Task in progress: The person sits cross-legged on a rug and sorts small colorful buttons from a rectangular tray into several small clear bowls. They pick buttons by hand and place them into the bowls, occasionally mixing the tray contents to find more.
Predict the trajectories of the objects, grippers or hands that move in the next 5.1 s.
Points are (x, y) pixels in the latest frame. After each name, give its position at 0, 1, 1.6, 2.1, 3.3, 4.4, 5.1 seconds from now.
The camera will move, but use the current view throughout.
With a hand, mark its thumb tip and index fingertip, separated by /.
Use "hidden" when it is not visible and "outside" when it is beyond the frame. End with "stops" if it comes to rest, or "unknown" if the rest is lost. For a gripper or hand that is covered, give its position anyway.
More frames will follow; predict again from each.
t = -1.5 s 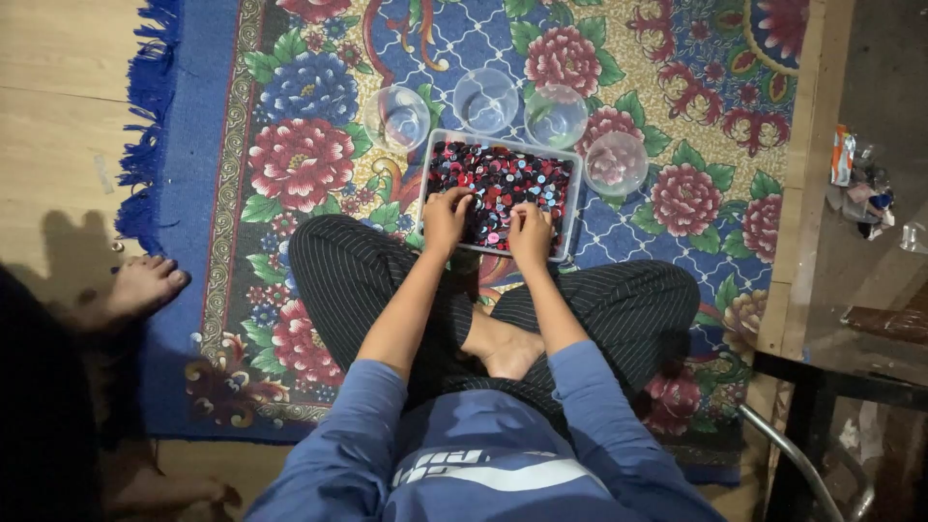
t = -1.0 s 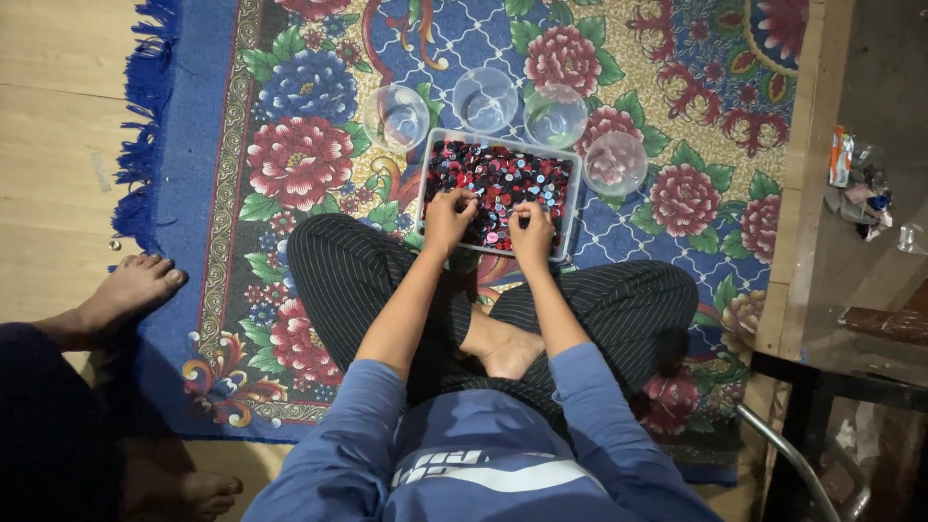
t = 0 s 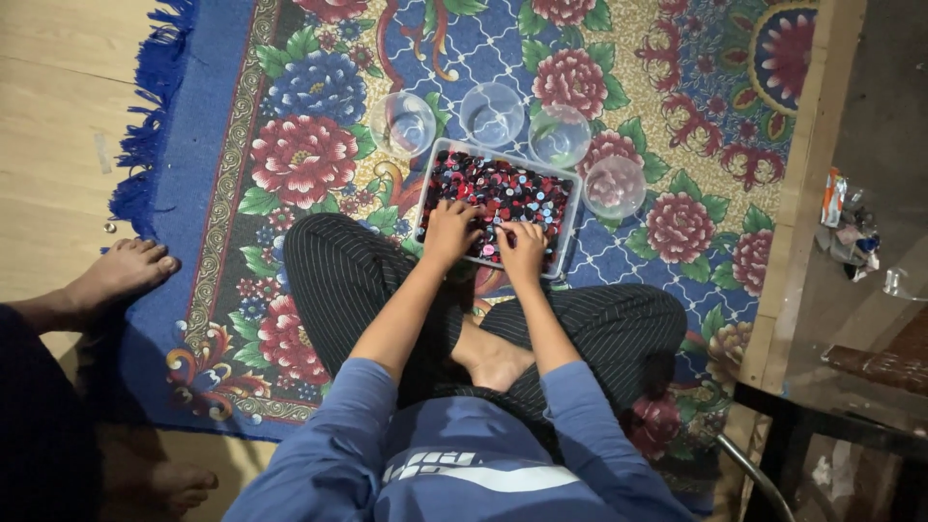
small dark button: hidden hidden (522, 221) (533, 221) (596, 209) hidden hidden
left hand: (479, 234)/(480, 217) (476, 214)/(477, 209) (481, 238)/(483, 224) (476, 223)/(477, 220) (480, 220)/(474, 215) stops
right hand: (497, 230)/(500, 226) (504, 227)/(508, 224) (520, 224)/(516, 228) (543, 221)/(531, 221) (582, 217)/(592, 207) (510, 224)/(508, 224) (580, 206)/(562, 211)

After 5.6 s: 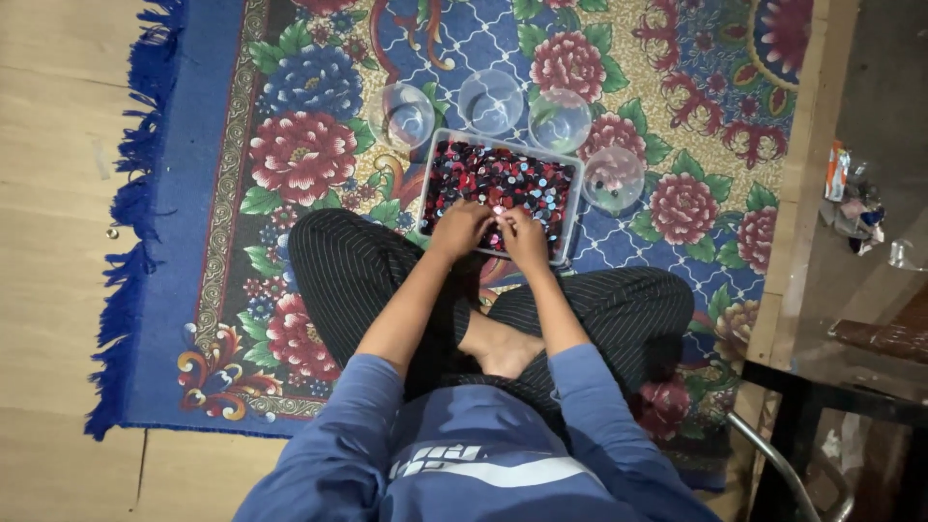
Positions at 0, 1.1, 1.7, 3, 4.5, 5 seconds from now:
small dark button: hidden hidden hidden (492, 211) (520, 209) (514, 204)
left hand: (491, 221)/(491, 218) (482, 221)/(486, 197) (471, 194)/(467, 190) (493, 211)/(495, 207) (475, 203)/(477, 200) (481, 200)/(479, 199)
right hand: (498, 219)/(501, 218) (516, 210)/(518, 211) (520, 210)/(522, 209) (492, 213)/(496, 208) (520, 214)/(515, 217) (526, 205)/(521, 200)

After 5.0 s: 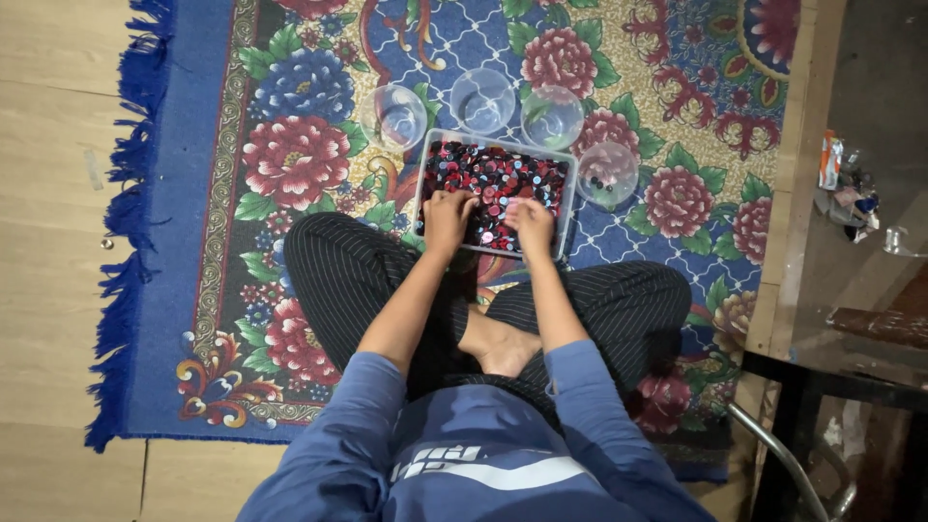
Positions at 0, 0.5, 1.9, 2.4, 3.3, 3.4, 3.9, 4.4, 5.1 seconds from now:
small dark button: (509, 203) (598, 183) hidden hidden hidden hidden hidden hidden hidden
left hand: (476, 199)/(474, 199) (483, 207)/(475, 204) (486, 217)/(480, 209) (493, 213)/(488, 206) (485, 212)/(490, 204) (488, 213)/(491, 207) (474, 212)/(457, 191) (484, 225)/(472, 216) (464, 208)/(462, 194)
right hand: (520, 203)/(516, 199) (606, 183)/(591, 179) (485, 222)/(487, 209) (540, 193)/(533, 193) (486, 213)/(493, 209) (489, 215)/(493, 212) (495, 222)/(495, 227) (491, 224)/(495, 225) (546, 197)/(546, 193)

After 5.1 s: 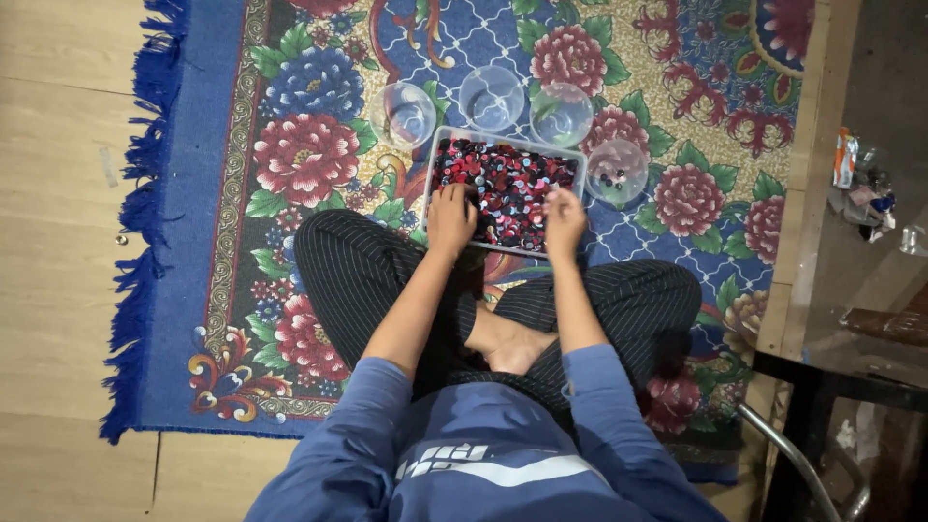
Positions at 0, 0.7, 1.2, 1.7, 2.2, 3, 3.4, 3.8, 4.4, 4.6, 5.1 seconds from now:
small dark button: hidden hidden hidden (491, 210) (500, 218) (509, 211) (541, 198) (618, 181) hidden hidden hidden
small dark button: hidden hidden hidden hidden hidden hidden hidden hidden (487, 218) (489, 217) (509, 211)
left hand: (471, 205)/(468, 192) (489, 222)/(490, 212) (487, 223)/(484, 213) (493, 217)/(493, 208) (498, 225)/(501, 219) (495, 224)/(487, 217) (492, 218)/(486, 213) (487, 219)/(488, 211) (489, 224)/(487, 220) (487, 222)/(488, 219) (448, 203)/(447, 192)
right hand: (552, 195)/(552, 191) (516, 215)/(519, 204) (506, 220)/(512, 213) (502, 222)/(504, 216) (505, 219)/(504, 214) (510, 217)/(509, 208) (541, 198)/(544, 196) (610, 182)/(630, 178) (489, 222)/(488, 215) (493, 219)/(490, 214) (510, 213)/(511, 208)

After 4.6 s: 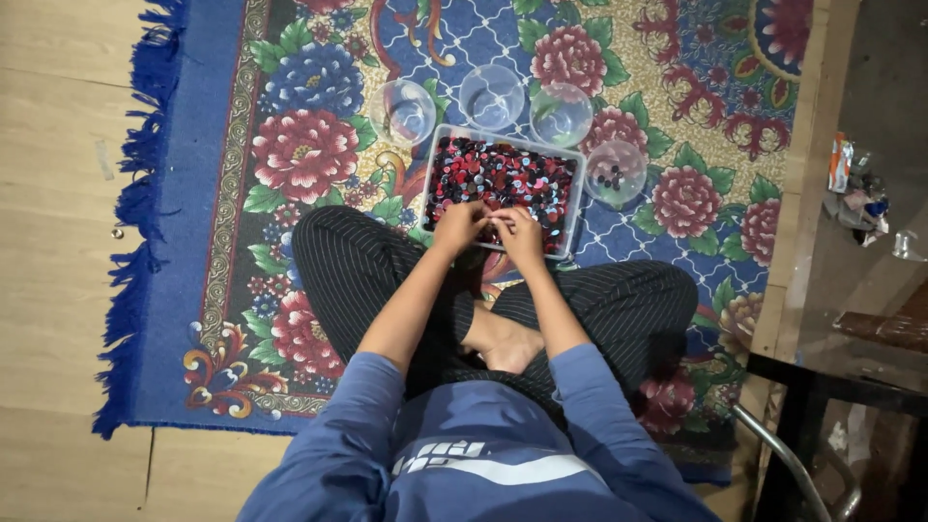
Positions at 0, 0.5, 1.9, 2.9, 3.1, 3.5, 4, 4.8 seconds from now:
small dark button: (490, 216) (511, 210) (511, 212) (610, 179) (610, 182) hidden hidden hidden
left hand: (489, 221)/(489, 217) (449, 201)/(448, 190) (471, 212)/(469, 199) (477, 204)/(476, 200) (479, 206)/(478, 200) (481, 205)/(480, 200) (480, 223)/(479, 218) (490, 221)/(493, 214)
right hand: (495, 218)/(491, 212) (512, 212)/(512, 208) (512, 214)/(514, 210) (604, 179)/(609, 179) (601, 183)/(607, 182) (571, 190)/(586, 178) (497, 223)/(498, 215) (500, 223)/(501, 219)

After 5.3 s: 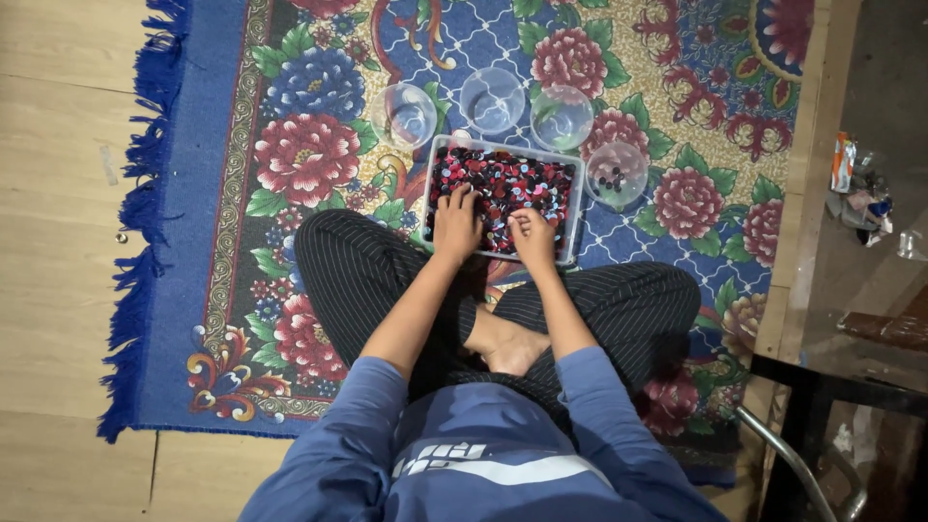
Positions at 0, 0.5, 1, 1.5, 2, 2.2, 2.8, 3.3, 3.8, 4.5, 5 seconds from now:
small dark button: (510, 218) (510, 218) (510, 219) (514, 215) (610, 173) hidden hidden hidden hidden hidden hidden
left hand: (477, 220)/(475, 195) (478, 230)/(486, 208) (481, 203)/(487, 200) (479, 200)/(481, 192) (482, 203)/(486, 195) (487, 204)/(491, 197) (490, 216)/(492, 204) (487, 232)/(492, 222) (487, 222)/(486, 212) (487, 206)/(486, 197) (497, 218)/(499, 211)
right hand: (512, 220)/(513, 215) (510, 222)/(512, 217) (510, 221)/(513, 217) (515, 217)/(517, 213) (605, 182)/(615, 172) (565, 188)/(568, 179) (503, 219)/(503, 213) (505, 220)/(504, 215) (526, 208)/(529, 205) (505, 207)/(512, 194) (494, 218)/(500, 212)

